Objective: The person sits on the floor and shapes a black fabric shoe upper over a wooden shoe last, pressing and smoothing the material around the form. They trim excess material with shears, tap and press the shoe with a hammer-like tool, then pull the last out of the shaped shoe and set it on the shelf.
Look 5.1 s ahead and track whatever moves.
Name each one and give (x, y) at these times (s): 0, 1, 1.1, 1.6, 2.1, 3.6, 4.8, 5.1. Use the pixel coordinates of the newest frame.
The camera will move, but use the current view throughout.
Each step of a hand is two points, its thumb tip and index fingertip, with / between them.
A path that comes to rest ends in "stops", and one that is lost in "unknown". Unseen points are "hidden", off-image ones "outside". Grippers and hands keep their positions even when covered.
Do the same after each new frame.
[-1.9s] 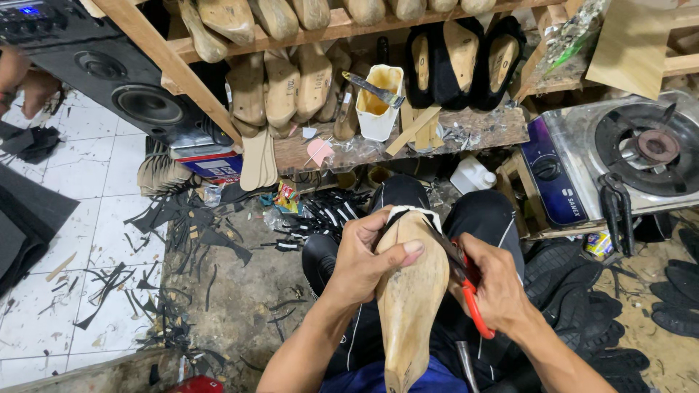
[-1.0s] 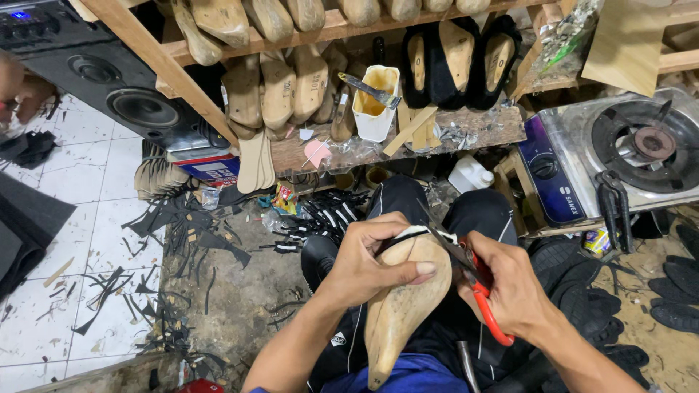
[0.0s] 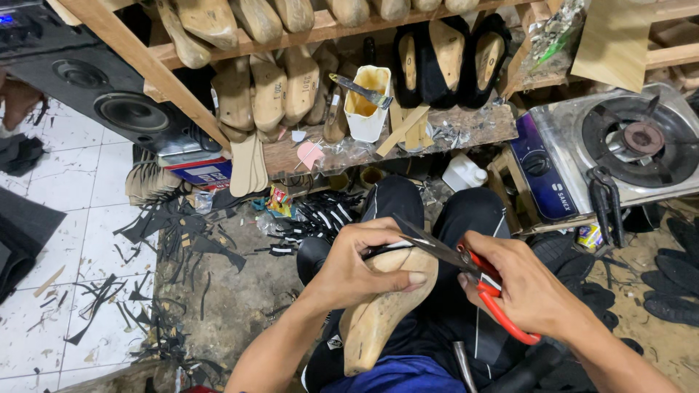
wooden shoe last: (384, 303) (493, 266) (489, 275) (353, 184) (320, 173) (322, 170) (311, 169) (301, 172)
red-handled shears: (472, 265) (636, 240) (612, 220) (472, 239) (439, 246) (444, 244) (590, 154) (595, 143)
left hand: (416, 282)/(418, 252) (408, 292)/(400, 239) (433, 331)/(431, 274) (415, 244)/(404, 215) (388, 198)/(376, 179) (402, 229)/(384, 196) (355, 192)/(346, 177) (351, 193)/(338, 179)
right hand: (471, 285)/(484, 268) (566, 255)/(575, 233) (537, 255)/(559, 219) (464, 249)/(449, 249) (425, 258)/(414, 237) (433, 257)/(437, 254) (581, 169)/(602, 162) (588, 153)/(609, 144)

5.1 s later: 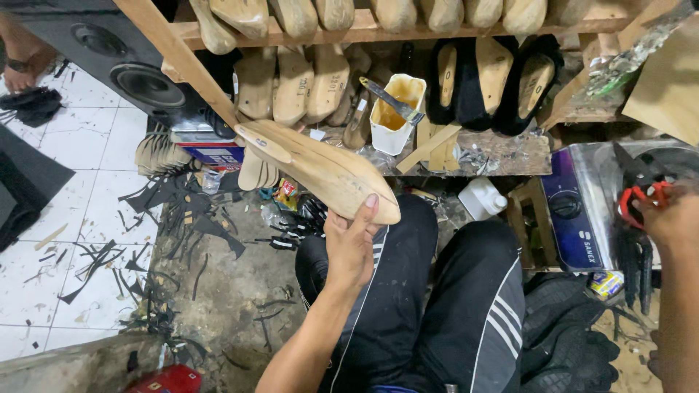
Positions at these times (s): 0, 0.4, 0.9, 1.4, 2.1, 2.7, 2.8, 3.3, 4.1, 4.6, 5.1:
wooden shoe last: (322, 171) (358, 200) (429, 261) (452, 249) (466, 249) (450, 255) (450, 254) (451, 253) (456, 253) (454, 256) (447, 261)
black fabric shoe upper: (311, 265) (311, 265) (311, 265) (311, 265) (311, 265) (311, 265) (311, 265) (311, 265) (311, 265) (311, 265) (322, 279)
left hand: (371, 202)/(359, 183) (401, 227)/(389, 208) (472, 287)/(464, 269) (448, 287)/(463, 284) (399, 236)/(397, 226) (516, 296)/(535, 248) (528, 287)/(561, 246) (526, 278)/(560, 246) (408, 241)/(398, 224) (346, 235)/(352, 229) (316, 279)/(300, 278)
right hand: (627, 193)/(651, 187) (637, 202)/(659, 190) (492, 291)/(494, 290) (519, 265)/(520, 265) (531, 257)/(527, 258) (534, 260)/(536, 256) (539, 262)/(540, 257) (530, 264)/(552, 251) (527, 254)/(548, 248) (537, 271)/(570, 270) (531, 316)/(540, 324)

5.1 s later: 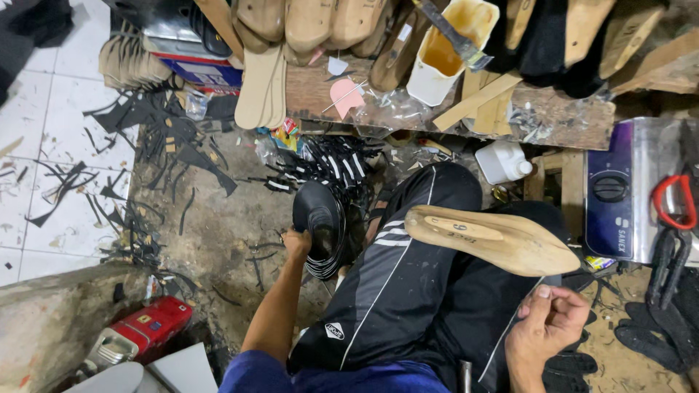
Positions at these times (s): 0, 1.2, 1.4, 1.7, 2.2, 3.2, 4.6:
black fabric shoe upper: (319, 222) (323, 229) (321, 225) (321, 219) (326, 211) (501, 275) (549, 240)
left hand: (311, 219)/(293, 215) (311, 239)/(307, 239) (313, 236)/(308, 234) (315, 229)/(315, 231) (322, 232)/(305, 234) (376, 270)/(368, 255) (503, 289)/(512, 258)
right hand: (542, 287)/(550, 295) (537, 292)/(545, 300) (531, 284)/(541, 289) (525, 273)/(535, 276) (508, 265)/(512, 263) (562, 282)/(575, 251) (590, 237)/(590, 221)

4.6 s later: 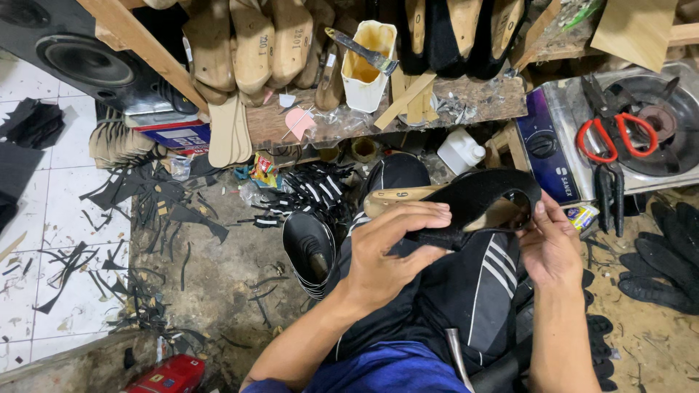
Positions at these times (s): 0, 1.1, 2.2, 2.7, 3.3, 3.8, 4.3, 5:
wooden shoe last: (421, 205) (433, 207) (446, 237) (467, 247) (478, 252) (476, 252) (455, 245) (437, 239)
black fabric shoe upper: (475, 202) (453, 216) (463, 230) (472, 242) (476, 243) (473, 243) (464, 240) (458, 241)
left hand: (447, 252)/(442, 221) (365, 216)/(365, 193) (378, 253)/(380, 219) (411, 270)/(412, 236) (423, 278)/(423, 246) (426, 278)/(423, 244) (397, 267)/(396, 239) (414, 265)/(397, 224)
right hand: (539, 203)/(535, 189) (526, 213)/(529, 217) (545, 240)/(545, 244) (548, 249)/(546, 252) (551, 243)/(549, 249) (548, 243)/(545, 245) (546, 248)/(547, 254) (533, 249)/(531, 255)

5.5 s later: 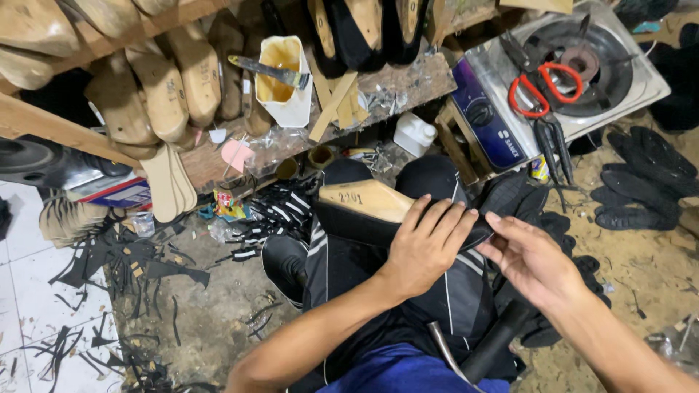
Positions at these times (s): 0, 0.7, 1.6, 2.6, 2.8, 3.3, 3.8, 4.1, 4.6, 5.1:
wooden shoe last: (377, 203) (361, 186) (313, 160) (374, 168) (383, 172) (361, 174) (370, 173) (360, 167) (363, 171) (353, 177)
black fabric shoe upper: (388, 227) (363, 186) (319, 160) (381, 164) (386, 168) (403, 195) (378, 160) (366, 153) (369, 156) (359, 162)
dark metal lasting pincers: (552, 145) (552, 145) (558, 142) (479, 200) (458, 204) (466, 204) (402, 175) (379, 163) (383, 180) (364, 180)
left hand: (457, 238)/(472, 204) (363, 167)/(345, 130) (290, 127)/(272, 100) (380, 166)/(369, 124) (390, 175)/(384, 136) (408, 205)/(418, 168) (379, 167)/(380, 125) (362, 154)/(360, 117) (362, 161)/(359, 125) (354, 165)/(346, 126)
right hand: (498, 216)/(496, 222) (373, 192)/(379, 144) (557, 175)/(571, 155) (473, 233)/(463, 219) (453, 239)/(436, 227) (459, 241)/(464, 214) (397, 198)/(412, 190) (386, 193)/(396, 178) (389, 208)/(390, 190) (373, 209)/(390, 197)

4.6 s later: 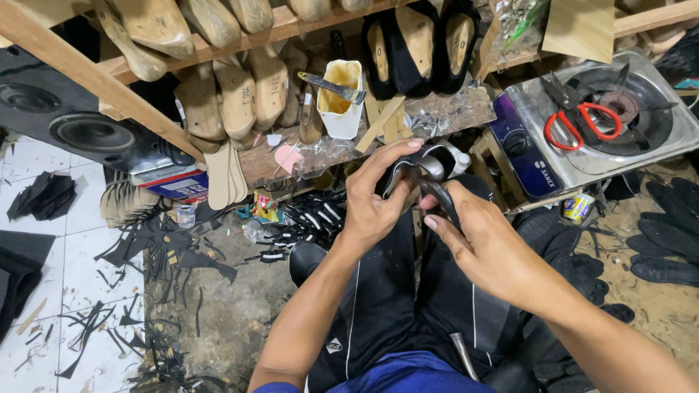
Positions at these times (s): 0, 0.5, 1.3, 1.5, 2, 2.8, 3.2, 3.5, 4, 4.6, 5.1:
wooden shoe last: (410, 186) (400, 190) (396, 187) (394, 182) (416, 252) (437, 278) (435, 281) (435, 281) (427, 279) (458, 238) (397, 187)
black fabric shoe upper: (417, 172) (407, 177) (400, 181) (399, 179) (420, 253) (442, 278) (441, 281) (440, 281) (431, 279) (437, 239) (394, 191)
dark metal lasting pincers: (434, 191) (414, 190) (399, 200) (397, 236) (427, 363) stops
cobbler's hammer with long metal head: (465, 358) (465, 358) (465, 358) (465, 358) (462, 365) (584, 294) (560, 306) (542, 292) (489, 360) (470, 377) (470, 377)
left hand: (409, 177)/(413, 144) (401, 180)/(400, 144) (379, 168)/(396, 145) (373, 155)/(376, 109) (417, 191)/(419, 145) (446, 247)/(447, 220) (442, 250)/(444, 223) (440, 248)/(443, 221) (431, 255)/(423, 230) (368, 207)/(370, 170) (371, 177)/(383, 166)
right hand: (431, 221)/(434, 205) (414, 222)/(431, 212) (411, 229)/(411, 210) (411, 269)/(412, 256) (472, 353)/(488, 335) (523, 312)/(531, 287) (474, 269)/(483, 255) (472, 273)/(483, 259) (485, 355)/(487, 326) (479, 285)/(465, 257) (480, 255)/(470, 214)

